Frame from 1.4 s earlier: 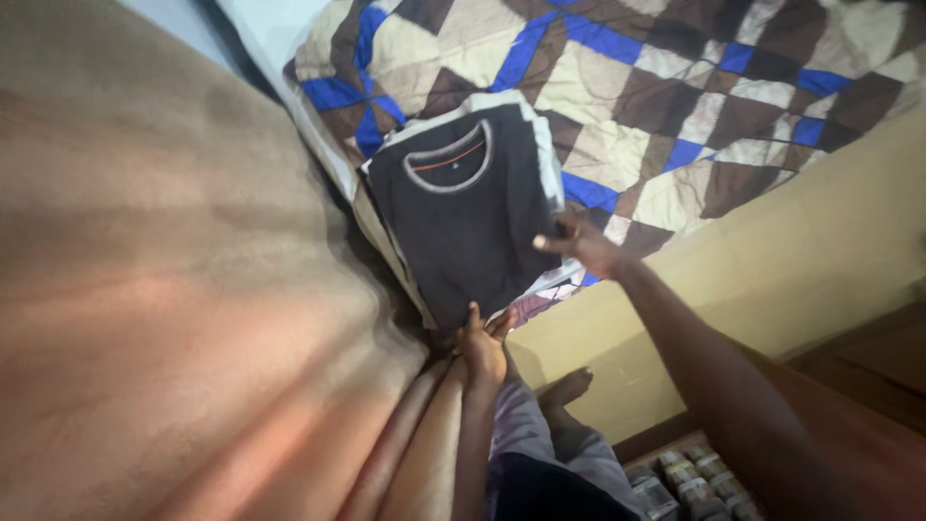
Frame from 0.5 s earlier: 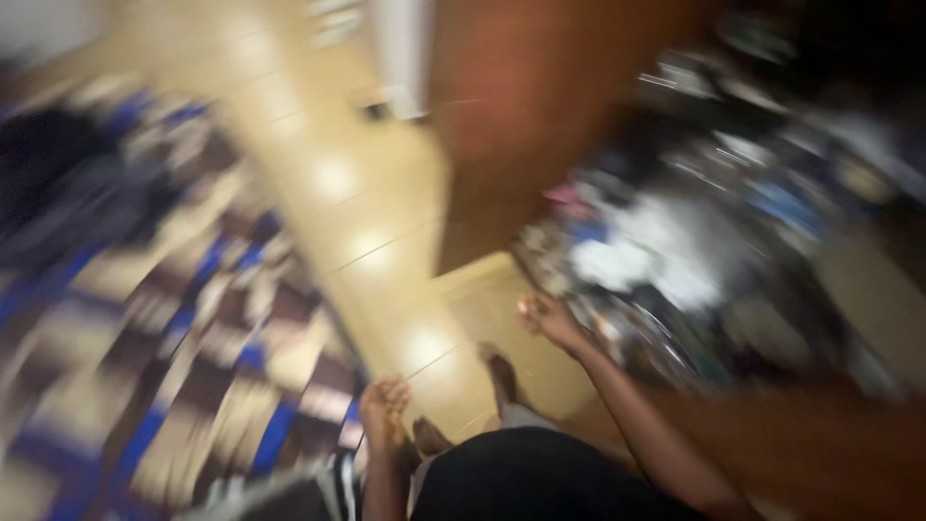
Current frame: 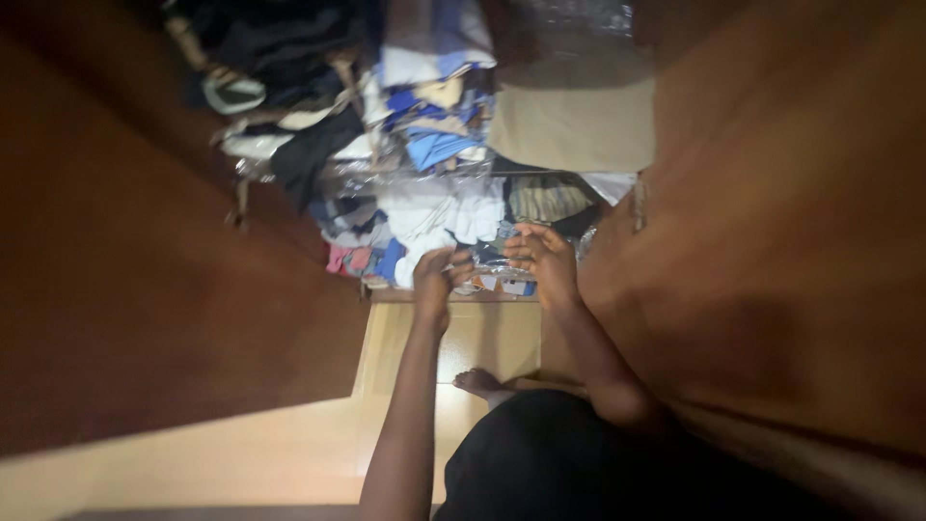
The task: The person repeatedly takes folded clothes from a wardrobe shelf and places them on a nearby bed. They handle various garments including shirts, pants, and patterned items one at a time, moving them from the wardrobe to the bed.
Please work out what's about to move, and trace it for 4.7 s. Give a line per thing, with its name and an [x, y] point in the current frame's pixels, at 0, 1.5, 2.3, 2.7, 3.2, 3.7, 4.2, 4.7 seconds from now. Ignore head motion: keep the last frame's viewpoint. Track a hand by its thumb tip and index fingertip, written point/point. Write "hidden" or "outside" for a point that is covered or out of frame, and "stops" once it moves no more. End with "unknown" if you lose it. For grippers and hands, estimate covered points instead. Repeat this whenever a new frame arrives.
beige zip polo shirt: [573, 127] [532, 109] [379, 346] outside outside outside outside outside
left hand: [445, 253]/[452, 249] [531, 57]/[539, 63] outside/[340, 492] outside outside outside outside outside
right hand: [526, 235]/[518, 228] [542, 138]/[524, 132] [390, 304]/[360, 316] outside outside outside outside outside

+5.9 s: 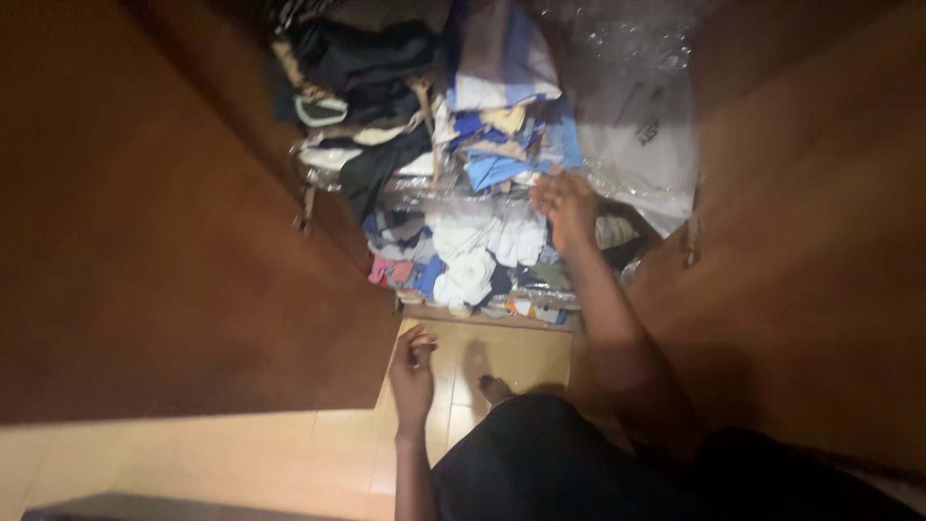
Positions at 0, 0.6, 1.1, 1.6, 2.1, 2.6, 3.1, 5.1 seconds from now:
white cloth with pale blue stripes: [502, 65] [492, 34] [457, 110] [397, 270] [376, 319] [382, 316] [280, 348] [443, 369]
pale yellow cloth: [502, 119] [502, 119] [477, 110] [449, 100] [492, 52] [524, 108] [378, 334] [414, 342]
left hand: [423, 344]/[423, 329] [491, 178]/[496, 168] [431, 140]/[461, 117] [373, 285]/[403, 260] [363, 333]/[391, 307] [355, 342]/[385, 310] [326, 349]/[348, 307] [354, 356]/[373, 321]
right hand: [557, 173]/[549, 171] [536, 28]/[532, 27] [510, 144]/[496, 119] [453, 112]/[432, 60] [491, 41]/[484, 9] [521, 94]/[502, 77] [340, 394]/[340, 360] unknown

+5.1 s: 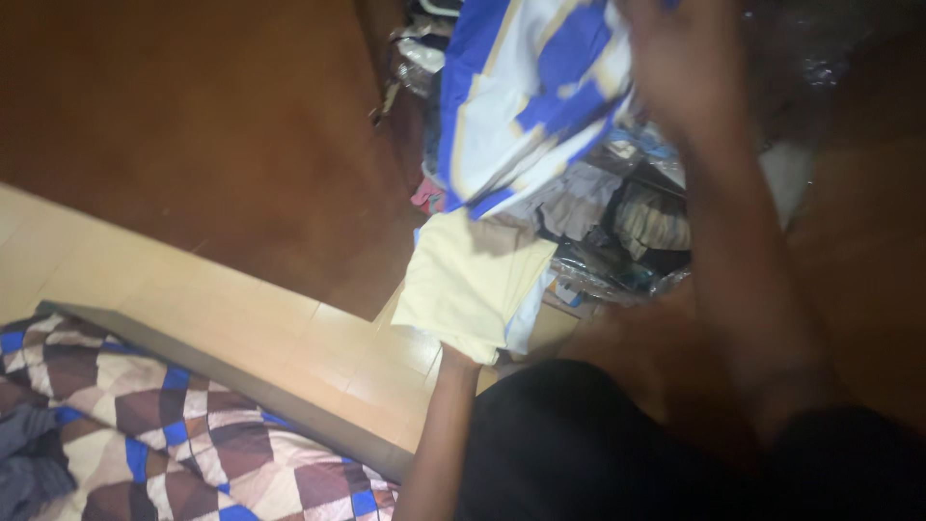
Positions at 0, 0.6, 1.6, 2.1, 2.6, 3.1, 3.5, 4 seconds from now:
pale yellow cloth: [470, 282] [528, 251] [513, 235] [482, 339] [463, 344] [465, 337] [473, 328] [480, 336]
white cloth with royal blue and gold stripes: hidden [431, 258] [430, 260] [448, 245] [507, 259] [510, 253] [518, 240] [531, 245]
white cloth with royal blue and gold stripes: hidden [633, 56] [627, 11] [558, 124] [429, 246] [431, 234] [437, 224] [449, 234]
light blue patterned shorts: hidden hidden hidden hidden [663, 59] [625, 26] outside outside
left hand: [434, 279]/[459, 251] [423, 276]/[447, 250] [418, 272]/[440, 248] [444, 254]/[469, 228] [433, 254]/[456, 231] [434, 253]/[456, 232] [433, 253]/[455, 232] [442, 243]/[467, 219]

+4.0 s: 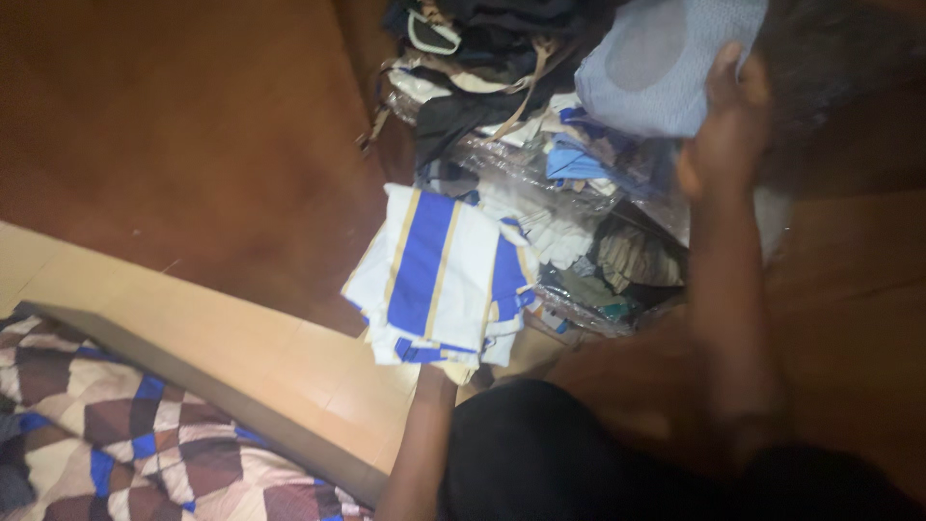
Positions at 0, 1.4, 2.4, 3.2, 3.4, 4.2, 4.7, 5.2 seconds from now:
white cloth with royal blue and gold stripes: [606, 99] [606, 99] [602, 99] [674, 28] [647, 45] hidden hidden hidden
beige, brown and blue patchwork cloth: hidden [635, 92] [635, 92] [635, 92] [635, 92] [635, 92] [606, 105] [579, 124]
right hand: [724, 58]/[707, 50] [623, 35]/outside [594, 121]/[603, 80] [708, 11]/[696, 16] [702, 5]/[693, 0] [527, 223]/[521, 205] [582, 120]/[608, 92] [568, 148]/[591, 92]

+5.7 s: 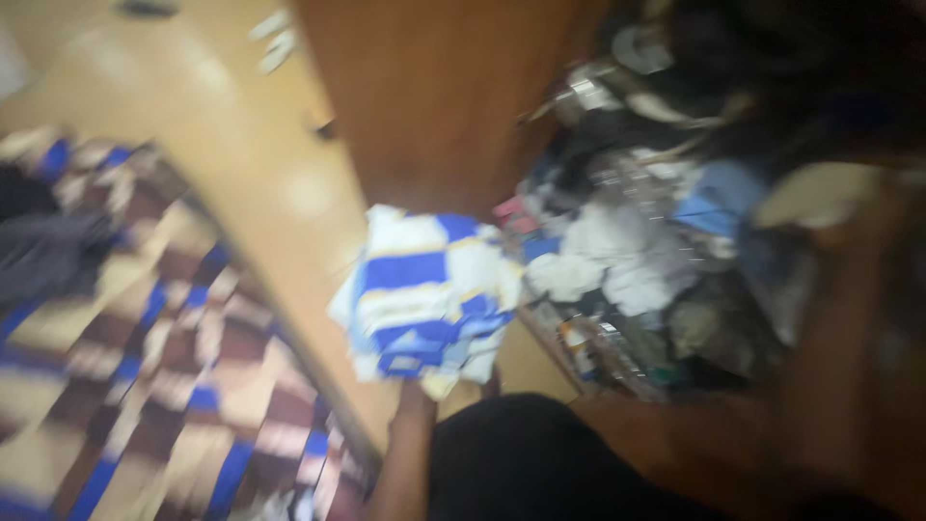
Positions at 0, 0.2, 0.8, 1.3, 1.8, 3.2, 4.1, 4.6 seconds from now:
white cloth with royal blue and gold stripes: hidden hidden hidden [312, 377] outside hidden hidden hidden
beige, brown and blue patchwork cloth: [817, 195] [753, 212] [383, 326] [358, 330] [209, 465] hidden hidden hidden
light blue folded cloth: [719, 198] [719, 198] [719, 198] [719, 198] [719, 198] [719, 198] [719, 198] [805, 160]
right hand: [724, 164]/[767, 155] [735, 171]/[757, 154] [408, 397]/[394, 329] [328, 376]/[335, 390] [153, 448]/[180, 450] [583, 295]/[583, 292] [792, 134]/[855, 101] [775, 156]/[799, 137]

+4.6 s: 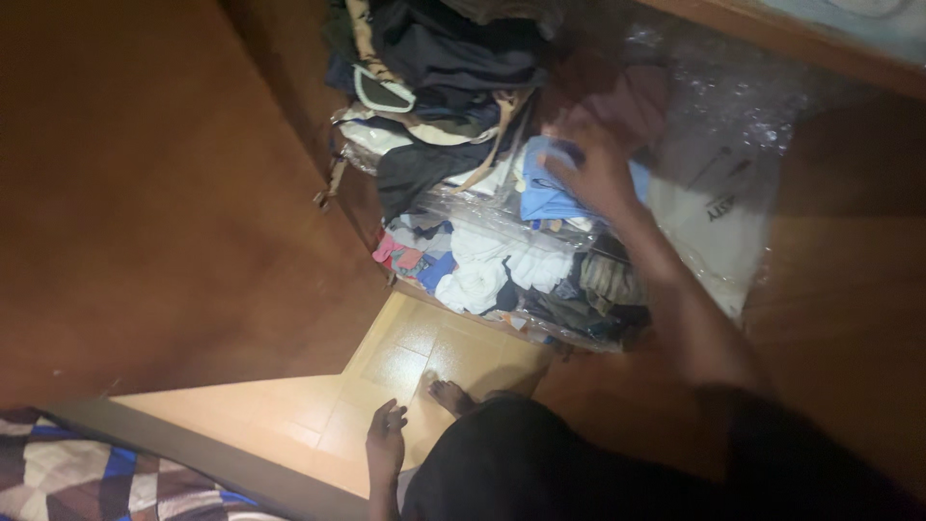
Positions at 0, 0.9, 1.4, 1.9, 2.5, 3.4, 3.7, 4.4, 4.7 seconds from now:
light blue folded cloth: [567, 174] [622, 177] [346, 489] outside outside stops
sky blue folded cloth: hidden [513, 236] [513, 236] [513, 236] [513, 236] [513, 236] [593, 255] [647, 218] outside
left hand: [395, 412]/[395, 402] [405, 415]/[413, 385] outside outside outside [408, 460]/[414, 437] [394, 490]/[398, 469] [382, 494]/[388, 472] [397, 505]/[403, 477]
right hand: [545, 167]/[557, 136] [656, 194]/[621, 168] outside outside outside [538, 257]/[554, 204] [550, 231]/[554, 190] [697, 134]/[677, 146] [573, 307]/[556, 276]

